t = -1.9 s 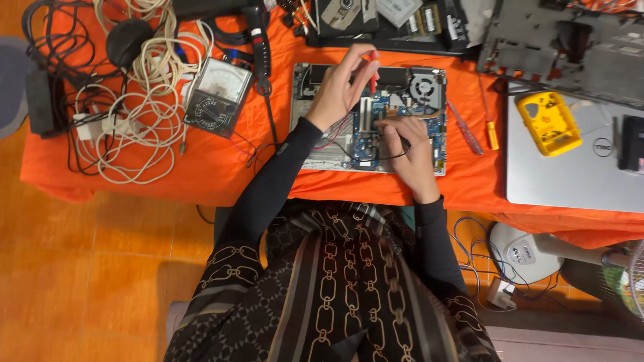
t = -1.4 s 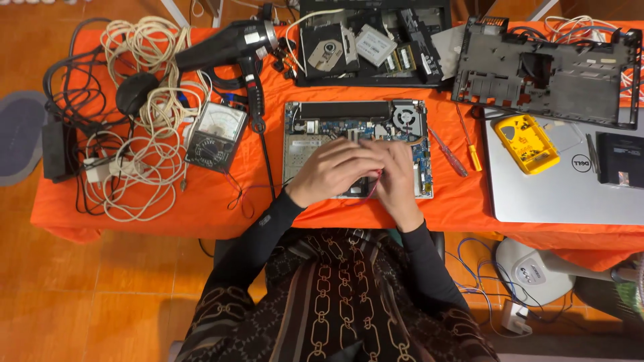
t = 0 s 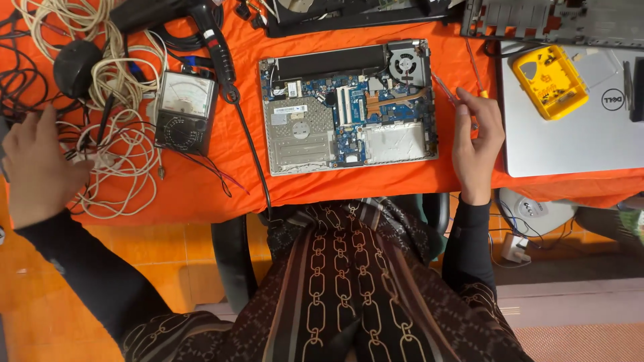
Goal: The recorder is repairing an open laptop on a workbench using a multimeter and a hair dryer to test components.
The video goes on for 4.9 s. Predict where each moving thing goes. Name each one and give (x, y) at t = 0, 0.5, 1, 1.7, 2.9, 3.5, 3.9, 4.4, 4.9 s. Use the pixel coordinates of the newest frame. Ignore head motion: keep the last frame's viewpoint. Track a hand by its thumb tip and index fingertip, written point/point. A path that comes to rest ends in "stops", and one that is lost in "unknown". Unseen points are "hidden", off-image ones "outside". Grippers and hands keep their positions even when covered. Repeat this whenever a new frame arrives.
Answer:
yellow-handled screwdriver: (482, 90) (482, 90) (482, 90) (482, 90) (406, 2) (327, 47) (314, 56) (310, 56) (255, 75)
left hand: (88, 165)/(48, 122) (274, 115)/(256, 71) (294, 116)/(292, 71) (290, 100)/(281, 85) (287, 102)/(282, 85) (287, 109)/(284, 86) (294, 101)/(280, 92) (292, 102)/(281, 91) (289, 99)/(289, 77)
right hand: (462, 105)/(459, 93) (465, 117)/(461, 101) (467, 117)/(478, 103) (477, 121)/(480, 116) outside (332, 47)/(345, 22) (319, 61)/(329, 38) (314, 64)/(321, 39) (262, 83)/(250, 60)

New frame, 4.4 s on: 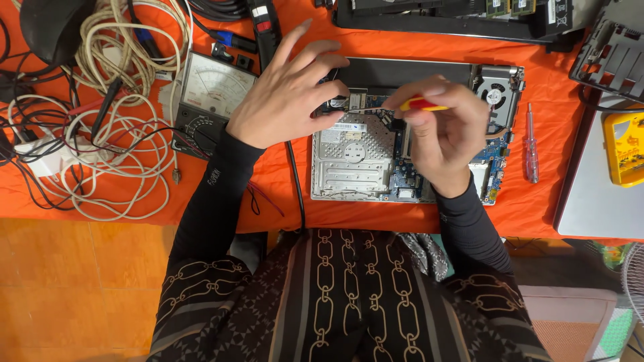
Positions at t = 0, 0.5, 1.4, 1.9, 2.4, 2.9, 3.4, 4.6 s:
yellow-handled screwdriver: (408, 106) (332, 120) hidden hidden hidden hidden hidden (381, 77)
left hand: (342, 117)/(330, 100) (342, 118)/(348, 90) (334, 120)/(347, 91) (339, 116)/(344, 87) (340, 109)/(340, 85) (343, 97)/(347, 82) (352, 96)/(363, 75) (352, 88)/(347, 55)
right hand: (412, 118)/(432, 91) (339, 133)/(333, 104) (340, 152)/(335, 140) (359, 128)/(326, 111) (381, 140)/(347, 132) (398, 134)/(364, 135) (387, 174)/(369, 146) (380, 96)/(372, 78)

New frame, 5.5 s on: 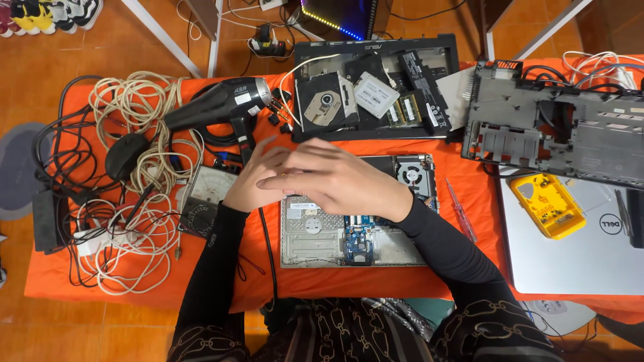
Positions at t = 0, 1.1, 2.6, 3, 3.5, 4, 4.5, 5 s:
right hand: (294, 197)/(268, 186) (295, 203)/(268, 192) (297, 204)/(267, 189) (302, 193)/(272, 188) (303, 195)/(268, 192) (303, 200)/(274, 200) (297, 210)/(274, 204) (298, 208)/(274, 197)

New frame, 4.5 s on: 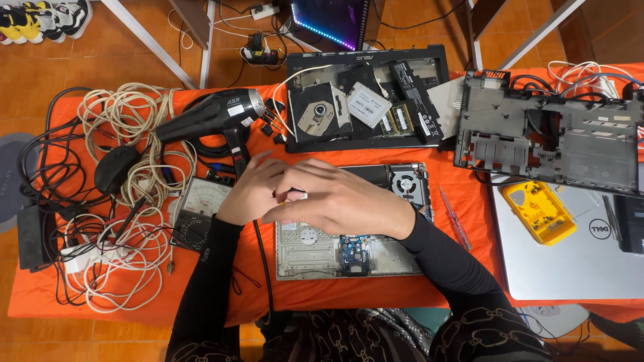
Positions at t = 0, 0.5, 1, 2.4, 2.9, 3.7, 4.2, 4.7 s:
left hand: (298, 199)/(294, 181) (298, 195)/(296, 176) (300, 194)/(298, 171) (297, 190)/(299, 167) (293, 187)/(295, 162) (298, 195)/(296, 171) (298, 196)/(296, 176) (301, 197)/(297, 176)
right hand: (294, 226)/(270, 221) (295, 224)/(270, 214) (294, 220)/(277, 211) (292, 218)/(270, 207) (292, 222)/(270, 209) (294, 218)/(276, 203) (292, 215)/(277, 200) (286, 207)/(271, 187)

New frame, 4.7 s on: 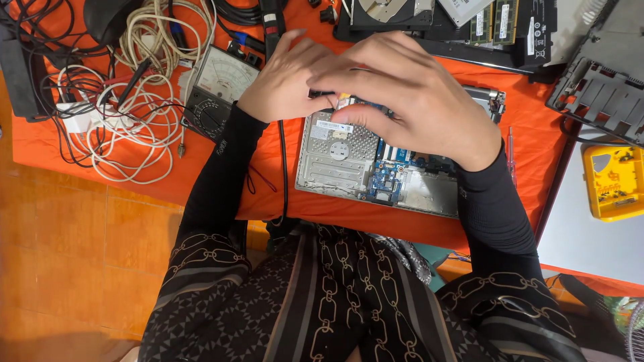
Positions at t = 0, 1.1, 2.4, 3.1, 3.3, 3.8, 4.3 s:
yellow-handled screwdriver: hidden (345, 92) (444, 56) outside outside outside outside
left hand: (337, 101)/(337, 71) (343, 101)/(342, 73) (342, 102)/(345, 67) (350, 90)/(353, 62) (352, 87)/(355, 60) (359, 90)/(364, 59) (361, 91)/(364, 62)
right hand: (335, 118)/(321, 85) (341, 111)/(325, 82) (458, 64)/(454, 34) outside outside outside outside

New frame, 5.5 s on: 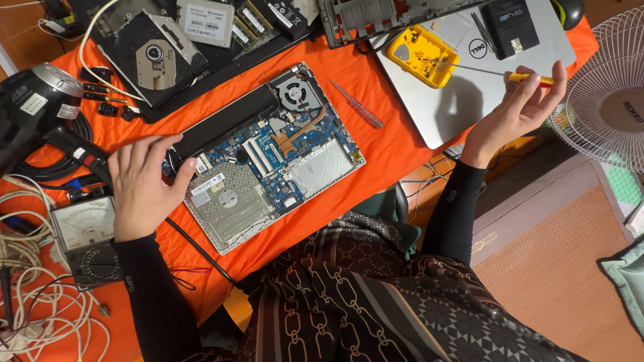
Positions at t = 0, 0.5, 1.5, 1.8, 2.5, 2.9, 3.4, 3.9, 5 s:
black hair dryer: (28, 111) (28, 111) (28, 111) (28, 111) (28, 111) (28, 111) outside outside (213, 297)
yellow-handled screwdriver: (511, 76) (506, 76) (509, 77) (453, 105) (375, 124) (378, 134) stops
left hand: (193, 164)/(178, 138) (196, 164)/(181, 138) (184, 157)/(171, 133) (197, 176)/(174, 148) (193, 181)/(168, 157) outside (42, 191)/(15, 187) outside (180, 193)/(176, 180)
right hand: (535, 80)/(560, 66) (529, 79)/(553, 65) (538, 82)/(563, 68) (467, 106)/(478, 109) (386, 133)/(385, 130) (274, 115)/(266, 99) (79, 163)/(93, 139) (128, 140)/(115, 107) (302, 250)/(299, 234)

